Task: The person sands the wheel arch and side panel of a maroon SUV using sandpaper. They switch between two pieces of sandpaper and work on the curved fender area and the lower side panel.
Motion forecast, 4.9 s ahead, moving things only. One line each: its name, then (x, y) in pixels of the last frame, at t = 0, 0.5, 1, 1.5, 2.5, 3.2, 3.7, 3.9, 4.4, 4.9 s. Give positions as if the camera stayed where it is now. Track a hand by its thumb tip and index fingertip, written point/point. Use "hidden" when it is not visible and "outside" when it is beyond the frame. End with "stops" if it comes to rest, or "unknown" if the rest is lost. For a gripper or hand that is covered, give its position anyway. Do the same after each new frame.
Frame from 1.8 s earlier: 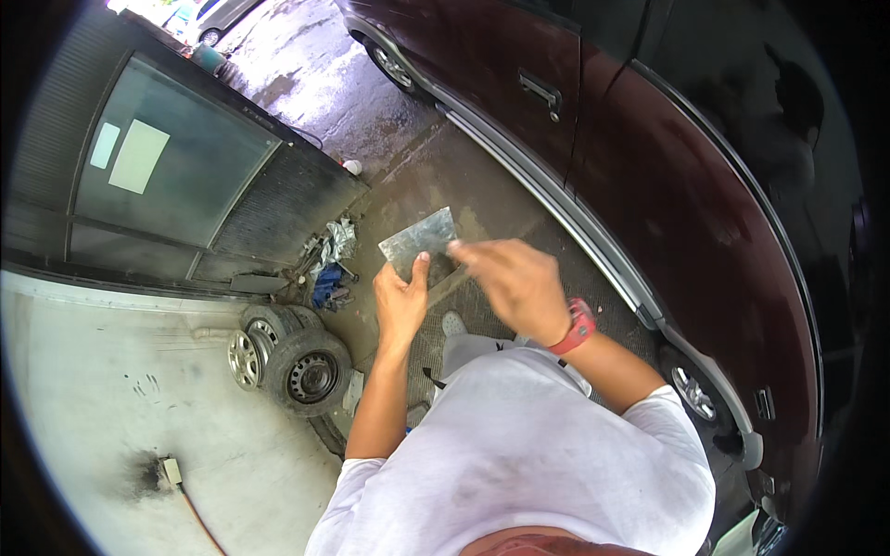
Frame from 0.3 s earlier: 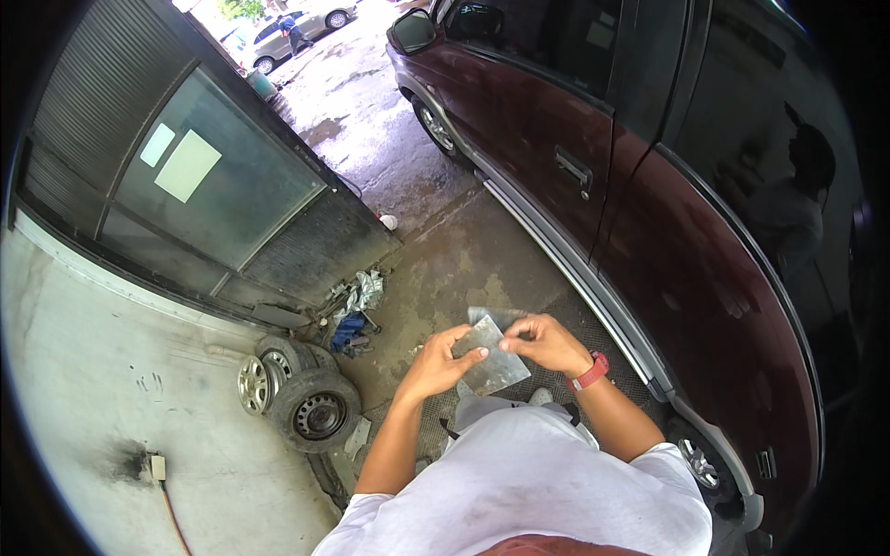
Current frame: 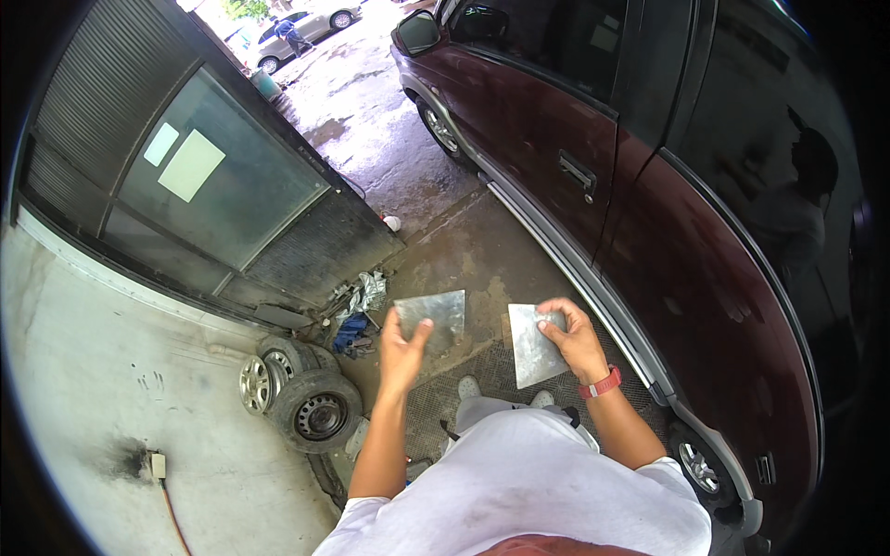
metal putty spreader plate: (431, 318) (488, 353) (465, 346) (470, 327) (497, 295) (481, 301) (480, 312) (475, 341) (478, 337) (484, 289)
metal putty spreader plate: (537, 343) (527, 325) (534, 340) (534, 310) (513, 325) (535, 282) (519, 287) (510, 294) (515, 284) (494, 346)
left hand: (434, 322)/(423, 308) (501, 359)/(503, 349) (454, 339)/(454, 333) (464, 329)/(447, 303) (487, 305)/(495, 295) (487, 318)/(476, 279) (497, 331)/(483, 280) (501, 348)/(483, 296) (504, 359)/(483, 300) (458, 339)/(475, 299)
right hand: (536, 326)/(535, 321) (536, 310)/(541, 302) (541, 318)/(536, 309) (547, 309)/(540, 293) (539, 297)/(535, 289) (542, 268)/(553, 255) (520, 274)/(530, 253) (519, 272)/(527, 246) (516, 275)/(518, 249) (494, 334)/(490, 308)

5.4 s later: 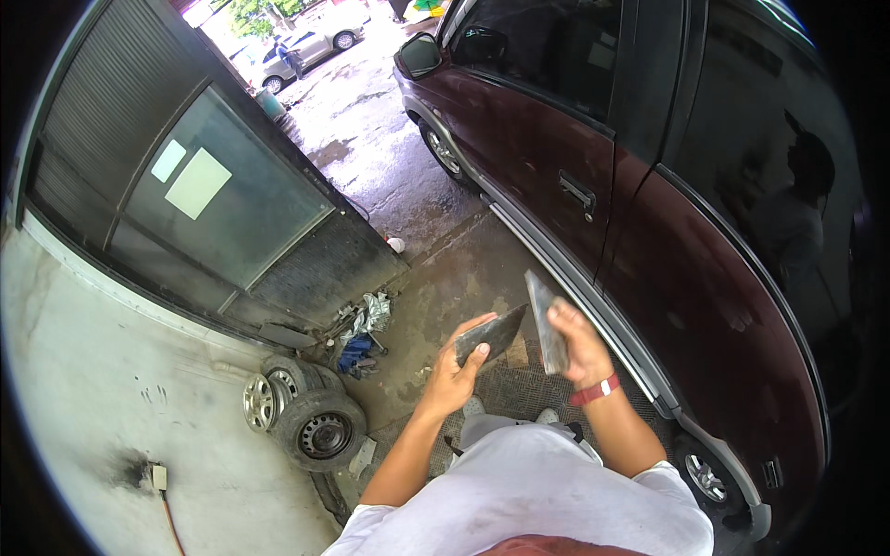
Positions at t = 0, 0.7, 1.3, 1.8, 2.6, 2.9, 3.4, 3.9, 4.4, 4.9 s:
metal putty spreader plate: (491, 336) (475, 340) (490, 359) (432, 278) (455, 303) (473, 369) (438, 538) outside outside outside
metal putty spreader plate: (545, 322) (525, 348) (517, 338) (498, 358) (466, 387) (465, 456) outside outside outside outside
left hand: (490, 342)/(491, 323) (476, 354)/(471, 330) (496, 357)/(500, 351) (424, 290)/(427, 288) (444, 296)/(456, 287) (465, 356)/(479, 351) (443, 539)/(448, 530) outside outside outside
right hand: (548, 311)/(541, 303) (527, 338)/(514, 334) (528, 323)/(539, 308) (453, 319)/(437, 289) (469, 388)/(471, 393) (475, 468)/(492, 459) outside outside outside outside

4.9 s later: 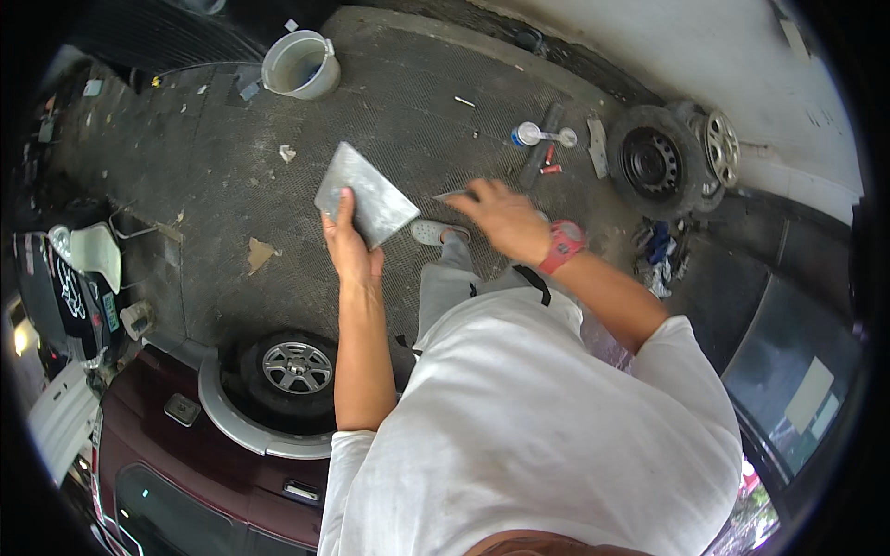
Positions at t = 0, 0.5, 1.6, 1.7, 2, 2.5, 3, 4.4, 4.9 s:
metal putty spreader plate: (364, 196) (509, 205) (504, 129) (503, 125) (514, 109) (514, 120) (527, 121) stops
metal putty spreader plate: (452, 196) (587, 211) (489, 117) (487, 112) (493, 100) (498, 104) (511, 103) (517, 100) (518, 98)
left hand: (350, 190)/(349, 182) (502, 201)/(488, 191) (496, 123)/(492, 121) (491, 118)/(489, 116) (503, 103)/(498, 101) (509, 114)/(499, 111) (519, 111)/(515, 111) stops
right hand: (476, 220)/(444, 195) (592, 204)/(579, 178) (555, 139)/(552, 141) (555, 135)/(553, 137) (551, 127)/(549, 126) (568, 131)/(563, 130) (570, 153)/(568, 146) (551, 162)/(548, 167) (563, 164)/(569, 170)

